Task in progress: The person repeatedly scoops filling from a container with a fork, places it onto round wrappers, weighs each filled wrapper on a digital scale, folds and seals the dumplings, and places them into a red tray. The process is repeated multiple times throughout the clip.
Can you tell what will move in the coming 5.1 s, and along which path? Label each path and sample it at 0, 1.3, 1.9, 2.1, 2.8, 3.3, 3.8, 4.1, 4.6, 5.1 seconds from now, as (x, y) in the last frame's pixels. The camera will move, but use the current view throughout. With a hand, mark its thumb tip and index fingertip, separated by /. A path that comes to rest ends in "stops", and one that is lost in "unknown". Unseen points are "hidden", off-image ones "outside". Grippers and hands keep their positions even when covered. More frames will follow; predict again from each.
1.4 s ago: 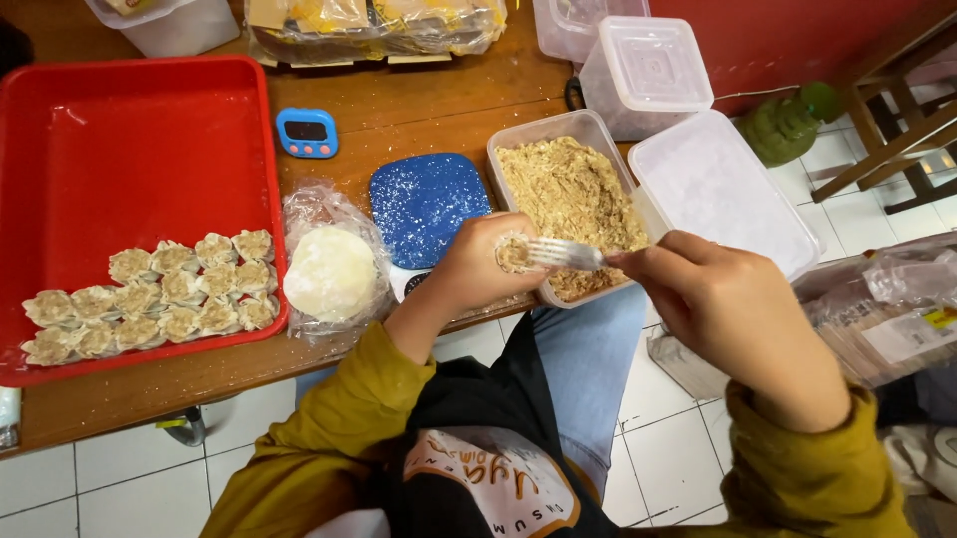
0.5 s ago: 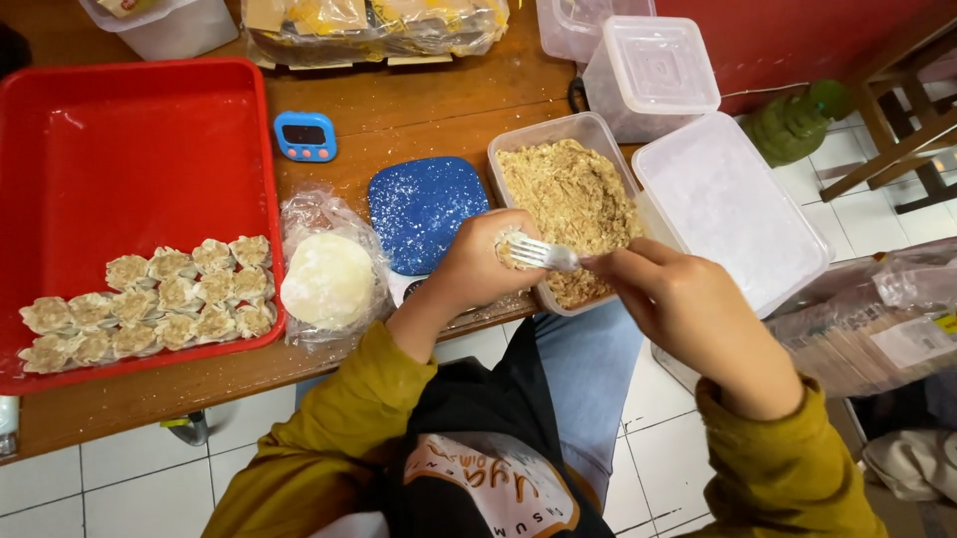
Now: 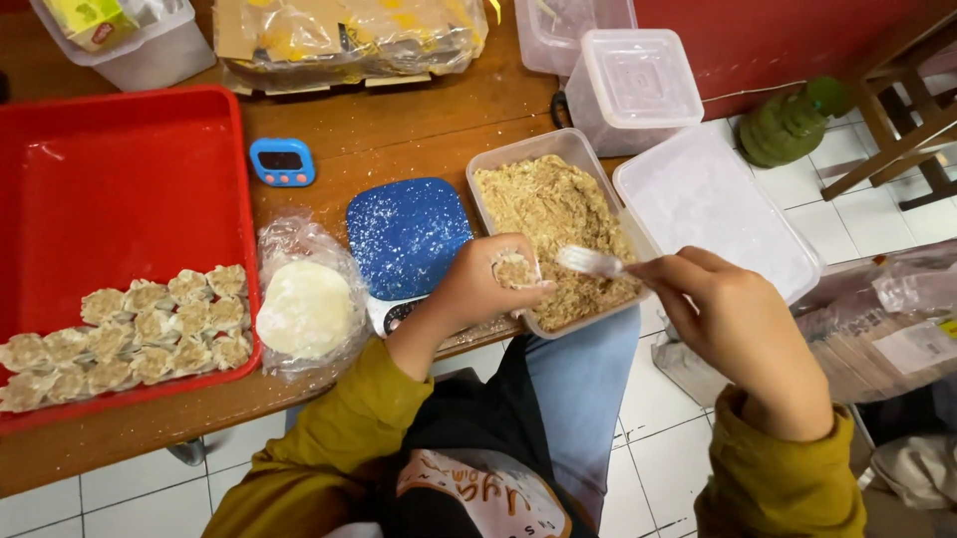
metal fork: (610, 267) (663, 296) (663, 296) (663, 296) (663, 296) (663, 296) (663, 296) (663, 296) (663, 296) (624, 288)
filled dumpling: (514, 269) (506, 245) (427, 257) (318, 259) (55, 319) (70, 312) stops
round dumpling wrapper: hidden hidden hidden hidden hidden (302, 290) (370, 253) (443, 243) (471, 303) (476, 270)
left hand: (552, 291)/(529, 277) (450, 192)/(525, 210) (346, 229)/(424, 181) (179, 290)/(234, 217) outside (187, 314)/(195, 285) (256, 312)/(256, 295) (333, 295)/(328, 269) (434, 257)/(479, 239) (454, 234)/(479, 224)
right hand: (649, 287)/(634, 269) (520, 277)/(502, 269) (404, 287)/(389, 243) (293, 292)/(264, 256) outside/(9, 321) (305, 341)/(302, 316) (407, 243)/(391, 240) (475, 246)/(459, 219) (562, 268)/(565, 221) (642, 286)/(644, 288)

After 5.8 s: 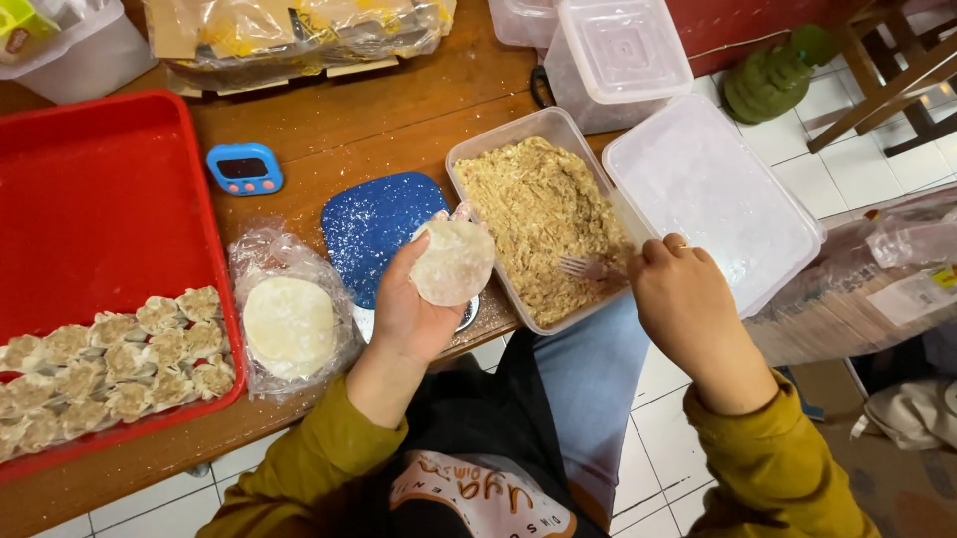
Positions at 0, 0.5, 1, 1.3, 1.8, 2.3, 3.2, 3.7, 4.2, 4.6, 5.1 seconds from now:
metal fork: (610, 272) (591, 201) (532, 157) (504, 167) (506, 204) (566, 235) (500, 266) (491, 254) (524, 262) (512, 248) (537, 191)
round dumpling wrapper: (452, 262) (456, 260) (475, 260) (477, 261) (478, 259) (444, 242) (469, 230) (457, 239) (457, 248) (462, 250) (427, 224)
left hand: (425, 232)/(450, 218) (434, 233)/(457, 211) (448, 236)/(462, 209) (447, 234)/(466, 208) (453, 234)/(465, 204) (417, 220)/(433, 190) (422, 206)/(471, 184) (409, 224)/(455, 202) (410, 226)/(457, 205) (419, 235)/(460, 213) (379, 210)/(414, 186)
right hand: (652, 276)/(645, 279) (631, 215)/(629, 214) (557, 173)/(552, 177) (531, 180)/(519, 181) (525, 220)/(504, 204) (580, 253)/(560, 229) (542, 294)/(525, 284) (538, 288)/(517, 273) (560, 300)/(541, 286) (550, 281)/(530, 274) (559, 226)/(551, 197)

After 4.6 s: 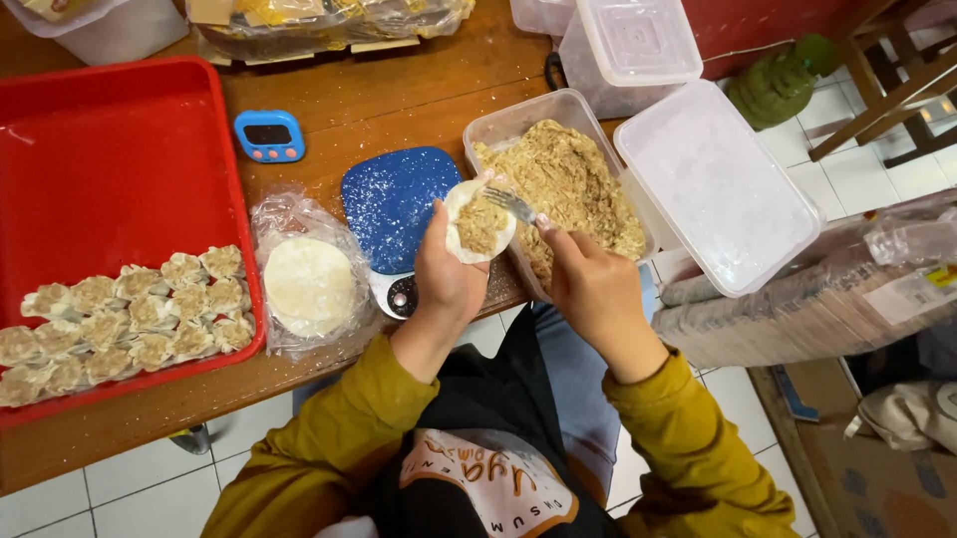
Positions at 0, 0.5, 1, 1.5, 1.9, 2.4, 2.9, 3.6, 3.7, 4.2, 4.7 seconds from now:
metal fork: (529, 215) (553, 166) (543, 187) (560, 209) (599, 248) (599, 251) (678, 284) stops
round dumpling wrapper: (478, 221) (445, 196) (433, 209) (433, 209) (434, 210) (431, 183) (539, 198) (568, 201) (578, 202) (579, 211) (573, 211)
left hand: (438, 205)/(477, 187) (400, 180)/(433, 161) (380, 184)/(366, 132) (402, 212)/(387, 196) (405, 216)/(395, 214) (379, 159)/(402, 143) (507, 216)/(496, 165) (596, 255)/(584, 170) (607, 267)/(591, 171) (610, 253)/(605, 183) (603, 259)/(599, 178)
right hand: (564, 251)/(545, 243) (573, 202)/(566, 173) (573, 223)/(565, 205) (600, 241)/(588, 223) (651, 264)/(626, 260) (602, 254)/(593, 236) (573, 179)/(535, 161) (584, 237)/(590, 227) (600, 232)/(599, 213) (588, 240)/(583, 233) (587, 243)/(593, 217)

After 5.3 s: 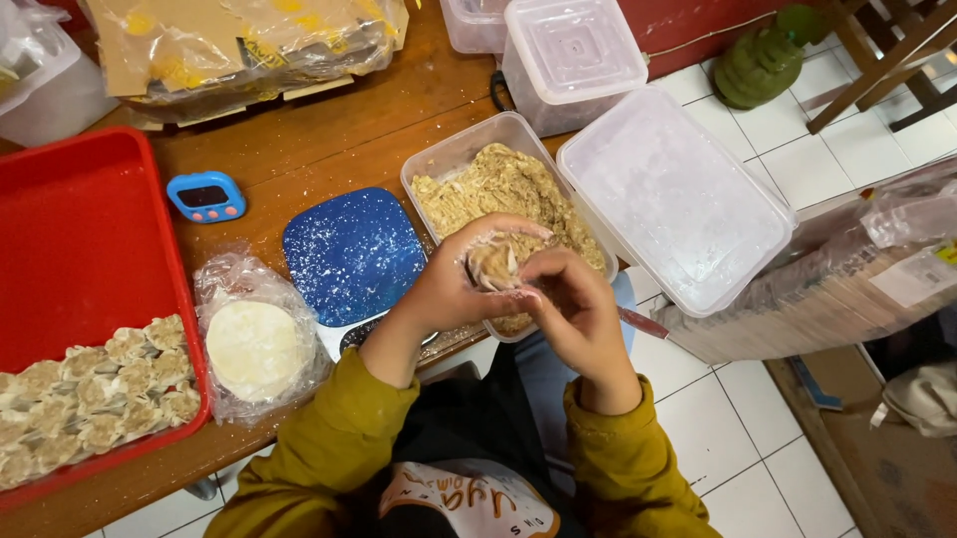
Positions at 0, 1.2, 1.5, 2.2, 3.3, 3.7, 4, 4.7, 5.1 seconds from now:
metal fork: (631, 318) (631, 318) (631, 318) (570, 284) (509, 306) (515, 298) (512, 293) (503, 285) (503, 285)
round dumpling wrapper: (496, 263) (493, 282) (489, 281) (451, 273) (440, 298) (451, 288) (452, 281) stops
left hand: (538, 306)/(538, 230) (546, 320)/(558, 249) (548, 317)/(559, 253) (502, 286)/(488, 280) (488, 319)/(465, 304) (490, 311)/(471, 296) (501, 306)/(476, 287) (498, 303)/(472, 286) (499, 305)/(485, 288)
right hand: (524, 291)/(524, 276) (520, 293)/(514, 278) (512, 292)/(506, 268) (596, 304)/(600, 290) (574, 328)/(545, 312) (579, 320)/(545, 306) (565, 316)/(539, 300) (552, 311)/(536, 298) (553, 309)/(541, 312)

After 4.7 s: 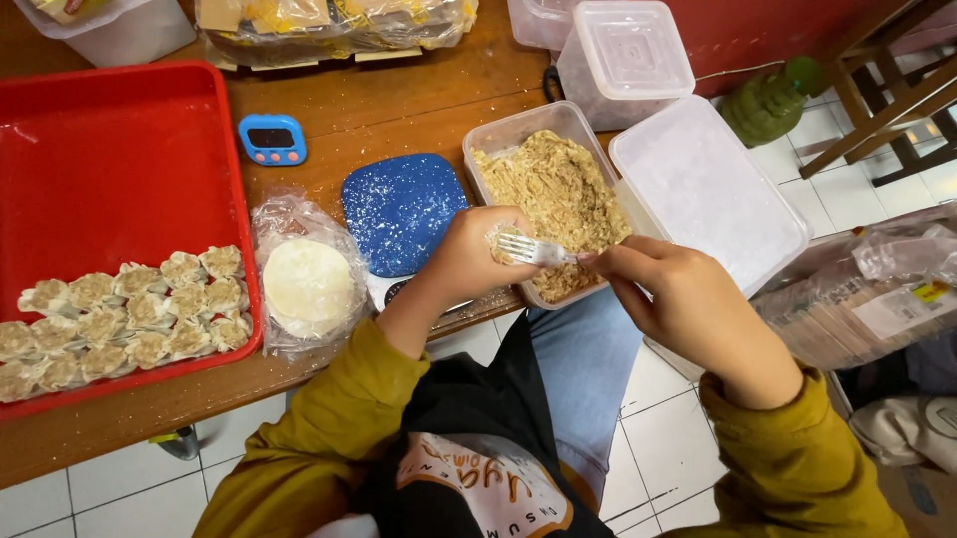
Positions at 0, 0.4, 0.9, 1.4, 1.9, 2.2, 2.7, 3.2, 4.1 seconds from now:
metal fork: (556, 254) (554, 254) (563, 266) (607, 252) (635, 248) stops
round dumpling wrapper: (505, 242) (509, 242) (512, 249) (492, 216) (356, 251) (113, 264) (11, 295) outside outside
left hand: (546, 271)/(525, 252) (552, 271)/(540, 254) (537, 276)/(536, 256) (506, 217)/(507, 193) (281, 206)/(361, 161) outside/(6, 257) outside outside outside
right hand: (607, 277)/(593, 264) (607, 275)/(596, 277) (611, 283)/(602, 283) (639, 254)/(628, 248) (371, 263)/(344, 240) (136, 273)/(101, 253) (20, 296)/(14, 283) (62, 325)/(42, 295) (129, 398)/(125, 396)

